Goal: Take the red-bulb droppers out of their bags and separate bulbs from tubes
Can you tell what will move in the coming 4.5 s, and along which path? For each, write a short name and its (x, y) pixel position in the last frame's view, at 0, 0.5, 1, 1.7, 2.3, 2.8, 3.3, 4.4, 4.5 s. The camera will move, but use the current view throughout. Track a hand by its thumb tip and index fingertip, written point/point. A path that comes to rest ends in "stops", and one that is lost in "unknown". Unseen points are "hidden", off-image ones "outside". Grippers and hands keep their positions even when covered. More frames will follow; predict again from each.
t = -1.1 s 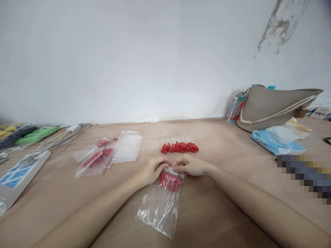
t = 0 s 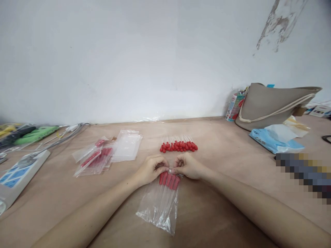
clear zip bag: (162, 200) (164, 200) (163, 205) (166, 180) (167, 174) (168, 177) (169, 178) stops
bunch of red-bulb droppers: hidden hidden hidden hidden hidden (173, 173) (177, 172) (204, 134) (199, 138)
left hand: (167, 168)/(168, 169) (168, 168)/(167, 170) (171, 170)/(169, 174) (169, 179)/(172, 169) (162, 183)/(165, 163) stops
right hand: (170, 173)/(175, 172) (170, 171)/(175, 171) (171, 174)/(174, 175) (180, 165)/(177, 162) (181, 168)/(176, 167) (180, 184)/(179, 170) (182, 177)/(184, 175) (208, 137)/(204, 134) (204, 142)/(198, 139)

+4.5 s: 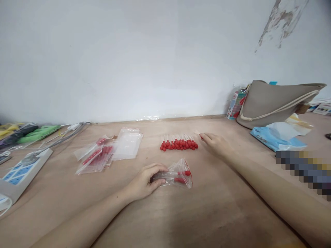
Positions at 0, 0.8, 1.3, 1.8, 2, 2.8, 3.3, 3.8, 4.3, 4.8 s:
clear zip bag: (171, 176) (170, 175) (168, 176) (168, 175) (167, 175) (157, 167) (155, 172) (148, 172) (129, 143) (128, 145)
bunch of red-bulb droppers: (175, 178) (175, 177) (175, 173) (182, 167) (185, 165) (198, 139) (198, 140) stops
left hand: (164, 180)/(170, 172) (164, 180)/(169, 170) (163, 177)/(167, 169) (159, 183)/(169, 168) (159, 189)/(169, 169) (164, 176)/(165, 164) (153, 165)/(151, 156) (150, 165)/(146, 162) (129, 140)/(124, 135) unknown
right hand: (204, 140)/(199, 137) (189, 171)/(188, 171) (179, 178)/(179, 176) (189, 171)/(181, 164) (191, 167)/(185, 164) (199, 140)/(194, 140) (198, 140)/(196, 138) (199, 141)/(198, 140) (200, 142)/(202, 136) (204, 141)/(202, 140)

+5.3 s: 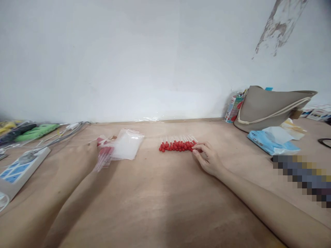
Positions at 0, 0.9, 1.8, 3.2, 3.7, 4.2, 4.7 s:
clear zip bag: (99, 156) (153, 171) (151, 168) (163, 180) stops
bunch of red-bulb droppers: hidden hidden hidden (164, 174) (171, 171) (177, 168) (190, 158)
red-bulb dropper: hidden hidden hidden hidden hidden (179, 173) (186, 172)
left hand: (104, 149)/(98, 152) (157, 191)/(158, 193) (161, 182)/(163, 184) (162, 188)/(165, 168) (162, 185)/(167, 171) stops
right hand: (196, 152)/(192, 150) (175, 182)/(173, 184) (170, 178)/(170, 180) (173, 179)/(173, 176) (174, 172)/(174, 171) (183, 162)/(184, 163) (193, 154)/(193, 153)

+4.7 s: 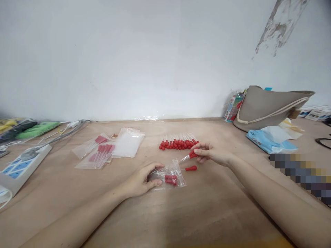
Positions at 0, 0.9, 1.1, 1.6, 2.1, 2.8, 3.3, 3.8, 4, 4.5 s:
bunch of red-bulb droppers: (190, 156) (174, 140) (176, 141) hidden hidden hidden hidden hidden hidden hidden
red-bulb dropper: (186, 169) (186, 169) (186, 169) (193, 163) (199, 138) (199, 142) hidden hidden hidden hidden
bunch of red-bulb droppers: (165, 179) (166, 179) (166, 179) (166, 178) (166, 178) (165, 177) (169, 175) (170, 172) (172, 168) (175, 164)
left hand: (162, 181)/(165, 167) (162, 181)/(166, 168) (162, 182)/(166, 168) (162, 181)/(165, 168) (162, 181)/(165, 168) (161, 179)/(165, 167) (160, 178)/(167, 166) (161, 180)/(169, 163) (162, 183)/(172, 168) (161, 184)/(171, 168)
right hand: (193, 152)/(192, 151) (172, 143)/(171, 142) (182, 146)/(184, 149) (201, 165)/(200, 163) (199, 137)/(201, 139) (179, 179)/(175, 178) (176, 181)/(172, 178) (172, 173)/(173, 173) (175, 168)/(174, 169) (176, 165)/(177, 163)

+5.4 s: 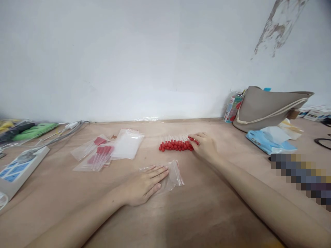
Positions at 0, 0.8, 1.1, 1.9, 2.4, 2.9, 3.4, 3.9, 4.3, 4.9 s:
clear zip bag: (163, 176) (164, 179) (164, 179) (130, 142) (128, 145) stops
clear zip bag: (89, 147) (89, 147) (89, 147) (89, 147) (112, 153) (140, 159) (171, 166) (165, 188) stops
right hand: (191, 140)/(188, 138) (175, 171)/(183, 175) (174, 175)/(170, 165) (180, 164)/(178, 166) (178, 169)/(177, 166) (178, 166)/(177, 165) (176, 165)/(178, 169) (176, 174)/(181, 175) (177, 169)/(176, 170) (182, 173)/(176, 179)

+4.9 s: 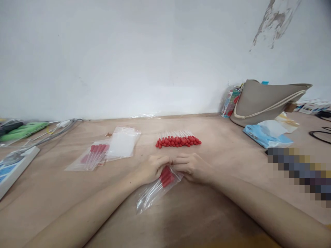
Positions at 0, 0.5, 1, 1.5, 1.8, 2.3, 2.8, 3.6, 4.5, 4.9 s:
clear zip bag: (158, 187) (154, 182) (156, 177) (157, 176) (157, 175) (154, 174) (153, 174) (151, 175) stops
bunch of red-bulb droppers: hidden hidden (157, 174) (161, 173) (165, 168) (184, 144) (152, 139) stops
bunch of red-bulb droppers: hidden hidden hidden hidden (157, 181) (155, 180) (154, 180) (153, 181) (167, 167) (189, 137)
left hand: (165, 162)/(170, 166) (166, 167)/(173, 166) (157, 190)/(160, 161) (158, 187)/(161, 160) (157, 186)/(160, 160) (155, 187)/(159, 162) unknown
right hand: (179, 170)/(173, 176) (173, 171)/(170, 174) (165, 180)/(165, 167) (166, 181)/(164, 174) (167, 171)/(166, 168) (188, 139)/(187, 139) (151, 142)/(151, 141) (168, 174)/(166, 175) (174, 168)/(173, 161) (194, 131)/(193, 131)

